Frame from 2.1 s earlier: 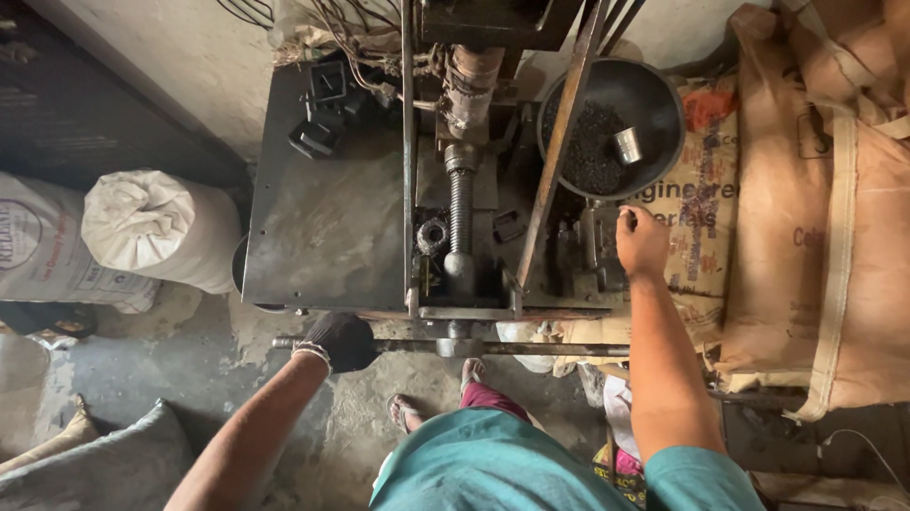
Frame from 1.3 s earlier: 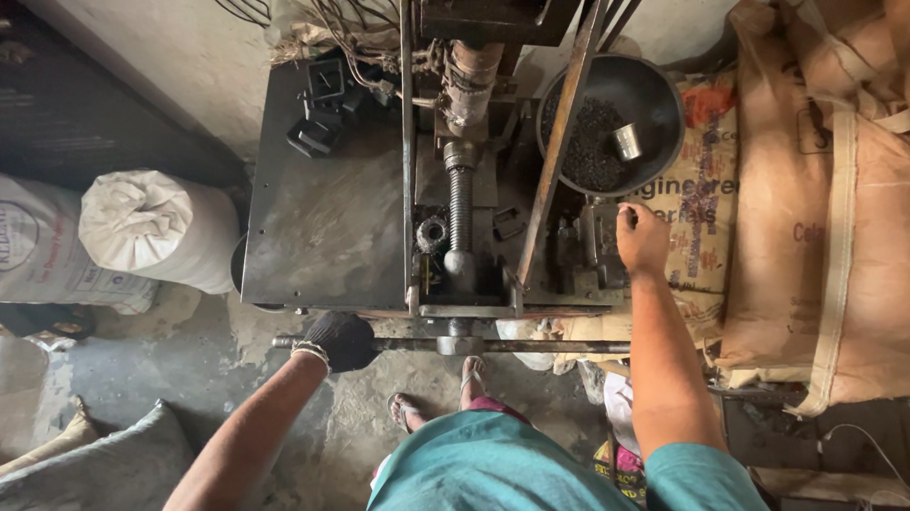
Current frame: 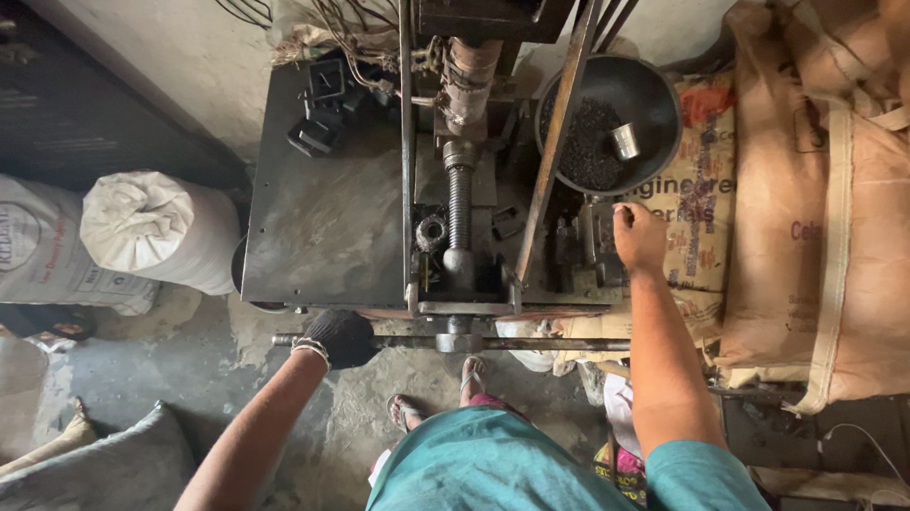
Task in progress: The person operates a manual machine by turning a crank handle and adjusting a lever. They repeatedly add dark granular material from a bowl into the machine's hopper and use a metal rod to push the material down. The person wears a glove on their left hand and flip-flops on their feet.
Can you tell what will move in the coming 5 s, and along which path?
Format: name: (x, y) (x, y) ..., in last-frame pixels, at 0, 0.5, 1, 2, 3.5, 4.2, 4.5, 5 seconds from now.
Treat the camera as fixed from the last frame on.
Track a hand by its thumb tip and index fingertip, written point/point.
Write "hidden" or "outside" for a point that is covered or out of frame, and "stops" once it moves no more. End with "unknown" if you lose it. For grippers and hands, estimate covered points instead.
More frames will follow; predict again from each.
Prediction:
short machine control lever: (624, 216) (624, 217) (625, 217) (626, 219) (647, 219) (643, 284) (644, 278) (643, 289)
left hand: (374, 344)/(361, 347) (375, 344)/(360, 349) (377, 345)/(358, 349) (382, 348)/(355, 353) (375, 354)/(366, 356) (378, 341)/(372, 338) (381, 339)/(371, 332) (355, 347)/(339, 344)
right hand: (620, 208)/(618, 204) (619, 208)/(618, 205) (620, 209)/(618, 207) (622, 210)/(620, 208) (650, 209)/(643, 200) (646, 276)/(641, 261) (647, 277)/(644, 263) (650, 283)/(639, 277)

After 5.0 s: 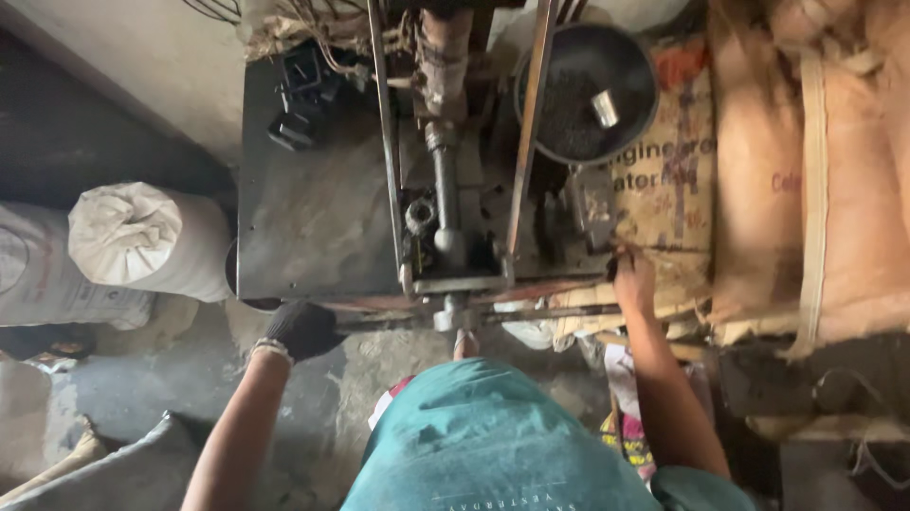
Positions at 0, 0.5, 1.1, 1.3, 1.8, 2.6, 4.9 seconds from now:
short machine control lever: (619, 260) (622, 257) (622, 251) (622, 231) stops
left hand: (341, 336)/(325, 334) (341, 342)/(328, 338) (337, 332)/(326, 329) (335, 333)/(323, 327) (348, 330)/(334, 330) (347, 335)/(336, 333) (330, 322)/(327, 314)
right hand: (624, 254)/(614, 249) (625, 262)/(612, 258) (625, 242)/(625, 246) (615, 222)/(618, 234) (556, 100)/(581, 75) (563, 118)/(570, 122) unknown

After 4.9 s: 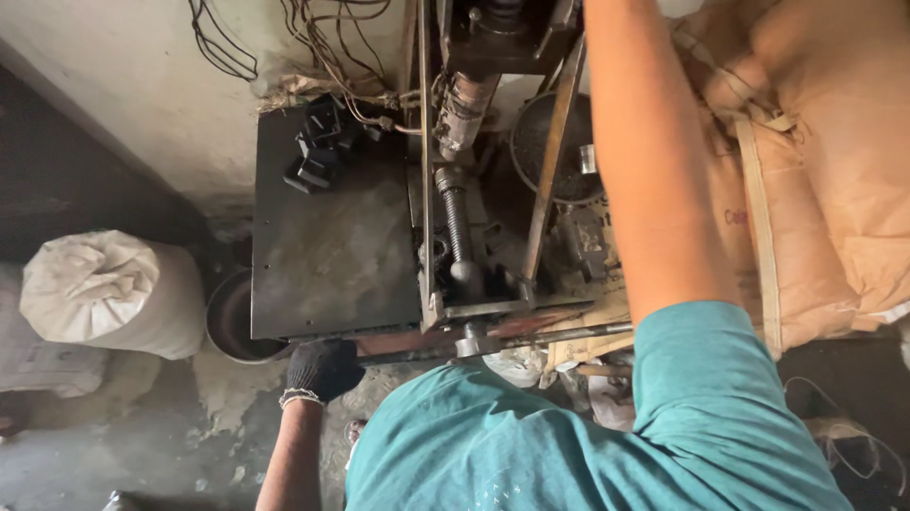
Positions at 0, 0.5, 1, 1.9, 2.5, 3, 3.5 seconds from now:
long metal crank handle bar: (476, 346) (473, 347) (472, 343) (477, 350) (476, 350) (482, 354) (489, 361)
short machine control lever: (641, 242) (641, 242) (641, 242) (615, 210) (612, 216) (621, 221) (627, 286)
left hand: (356, 366)/(349, 359) (356, 364)/(348, 361) (356, 366)/(345, 364) (362, 371)/(352, 372) (361, 372)/(349, 372) (362, 375)/(354, 373) (370, 386)/(352, 383)

